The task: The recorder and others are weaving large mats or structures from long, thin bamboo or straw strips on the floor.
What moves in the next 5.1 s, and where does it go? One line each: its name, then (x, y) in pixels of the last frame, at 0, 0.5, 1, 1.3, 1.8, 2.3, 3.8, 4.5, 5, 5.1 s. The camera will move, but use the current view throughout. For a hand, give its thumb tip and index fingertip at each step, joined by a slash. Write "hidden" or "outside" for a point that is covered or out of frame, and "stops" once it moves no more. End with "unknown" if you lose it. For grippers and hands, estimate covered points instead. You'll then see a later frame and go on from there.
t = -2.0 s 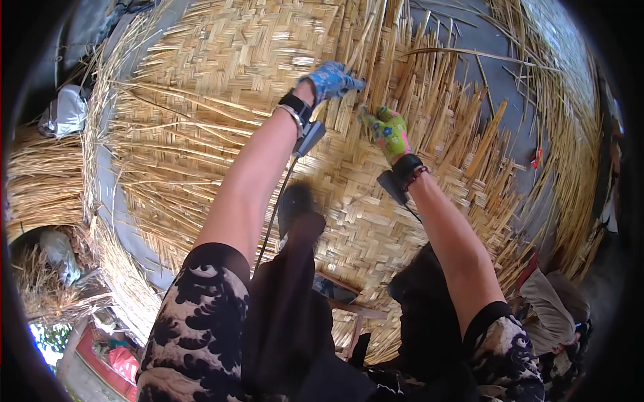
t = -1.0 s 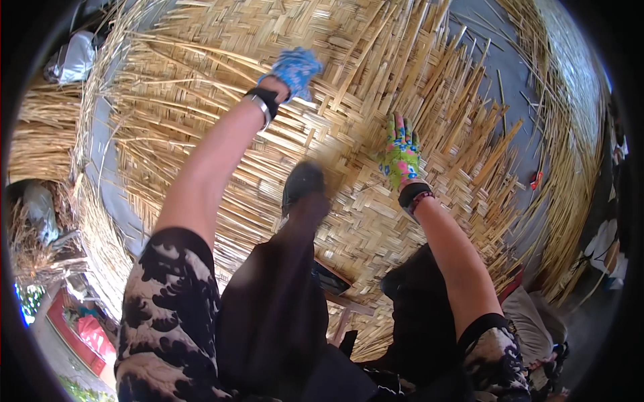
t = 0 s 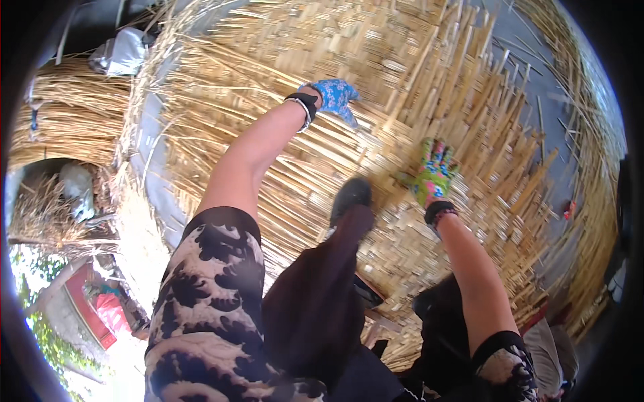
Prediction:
long flat bamboo strip: hidden hidden hidden hidden hidden hidden hidden (535, 375) outside (489, 393)
left hand: (354, 120)/(356, 98) (275, 113)/(277, 98) (266, 93)/(277, 58) (395, 166)/(415, 139) (393, 179)/(419, 144) unknown

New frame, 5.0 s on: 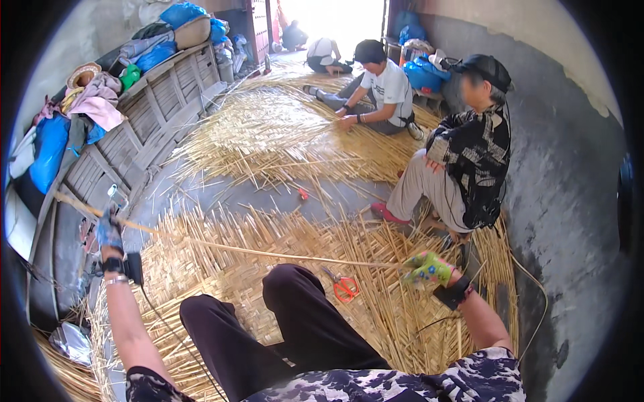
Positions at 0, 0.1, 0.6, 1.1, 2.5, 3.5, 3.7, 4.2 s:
long flat bamboo strip: (252, 251) (271, 249) (208, 227) (200, 225) (170, 222) (216, 224) (224, 212) (205, 241)
left hand: (124, 205)/(129, 203) (124, 229)/(128, 228) (193, 220)/(193, 215) (181, 228)/(183, 226) (178, 219)/(178, 216) (208, 260)/(210, 260) (216, 263)/(216, 264) (220, 268)/(218, 263)
right hand: (419, 270)/(412, 265) (417, 256)/(415, 245) (250, 204)/(235, 209) (213, 232)/(209, 230) (206, 222)/(204, 223) (259, 219)/(258, 218) (246, 230)/(244, 231) (226, 254)/(223, 253)

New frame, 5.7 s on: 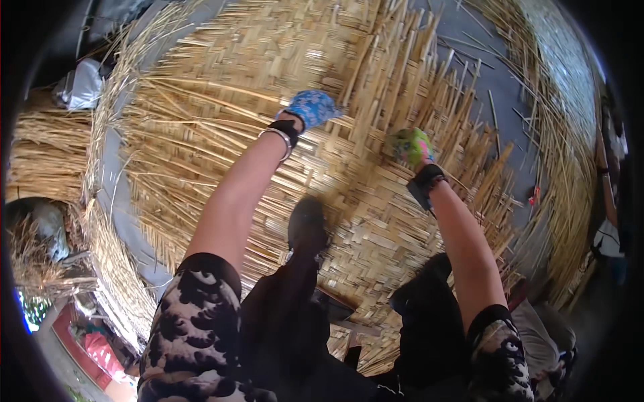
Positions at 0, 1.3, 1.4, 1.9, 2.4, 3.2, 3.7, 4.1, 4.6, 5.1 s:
left hand: (347, 115)/(336, 114) (367, 161)/(384, 143) (365, 161)/(383, 142) (369, 161)/(388, 142) (368, 161)/(387, 143) (383, 158)/(392, 145) (402, 157)/(397, 152) (409, 146)/(396, 147) (412, 145)/(398, 147) (407, 144)/(394, 148)
right hand: (398, 141)/(401, 140) (459, 207)/(466, 199) (458, 200)/(458, 196) (460, 205)/(465, 206) (455, 211)/(455, 212) (436, 173)/(438, 169) (444, 172)/(447, 168) (434, 135)/(442, 129) (442, 129)/(441, 125) (443, 142)/(439, 133)

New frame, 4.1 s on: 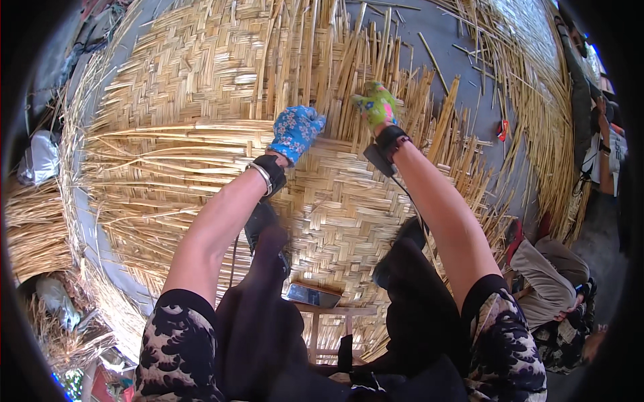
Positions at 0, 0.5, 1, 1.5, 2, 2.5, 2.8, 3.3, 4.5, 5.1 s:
left hand: (325, 119)/(312, 124) (328, 116)/(315, 124) (321, 117)/(309, 126) (316, 126)/(319, 116) (326, 132)/(328, 115) (357, 150)/(346, 148) (368, 146)/(369, 133) (375, 136)/(365, 137) (356, 156)/(368, 127) (387, 154)/(371, 146)
right hand: (355, 97)/(363, 88) (362, 89)/(361, 84) (364, 101)/(358, 93) (370, 102)/(369, 86) (408, 144)/(408, 135) (383, 145)/(387, 140) (395, 153)/(396, 151) (410, 121)/(402, 113) (399, 148)/(396, 143) (410, 178)/(407, 173)

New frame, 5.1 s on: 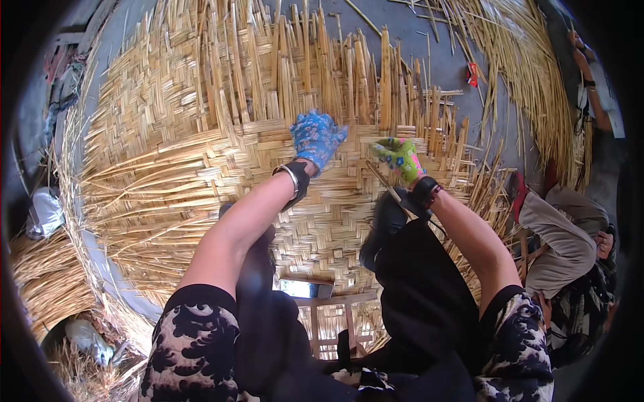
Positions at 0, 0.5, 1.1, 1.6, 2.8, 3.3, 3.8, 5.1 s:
thin bamboo strip: (392, 193) (411, 197) (425, 295) (431, 331) hidden hidden hidden hidden
long pale bamboo strip: hidden hidden hidden hidden hidden (430, 323) (426, 312) (447, 320)
left hand: (347, 130)/(330, 125) (351, 139)/(334, 124) (101, 102)/(115, 89) (88, 183)/(85, 160) (61, 165)/(69, 133) (178, 264)/(142, 131) outside (494, 318)/(494, 304)
right hand: (379, 149)/(376, 144) (391, 183)/(390, 176) (441, 273)/(434, 263) (435, 295)/(433, 293) (390, 278)/(386, 276) (465, 289)/(467, 285) (451, 275)/(445, 273) (466, 297)/(470, 274)

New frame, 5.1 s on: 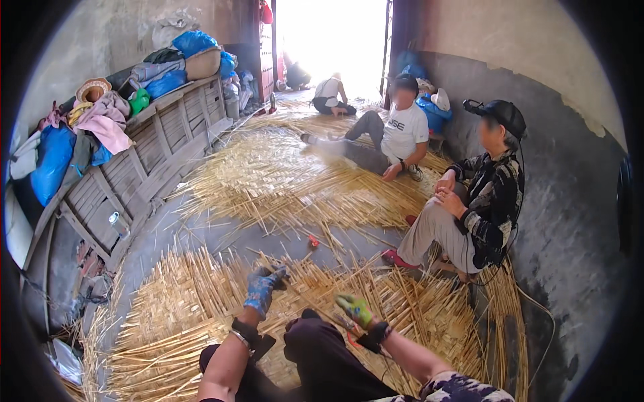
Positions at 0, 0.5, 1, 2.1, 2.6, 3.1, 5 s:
long pale bamboo strip: (327, 314) (323, 286) (238, 265) (244, 263) (248, 285) (256, 285) (267, 279)
left hand: (279, 271)/(279, 271) (227, 254)/(229, 250) (221, 259)/(221, 259) (238, 257)/(236, 256) (213, 272)/(217, 269) (179, 275)/(185, 268) (234, 292)/(234, 287)
right hand: (335, 302)/(333, 297) (270, 273)/(265, 270) (252, 260)/(242, 260) (261, 265)/(252, 260) (263, 288)/(268, 289) (291, 287)/(293, 285) (241, 277)/(238, 277)

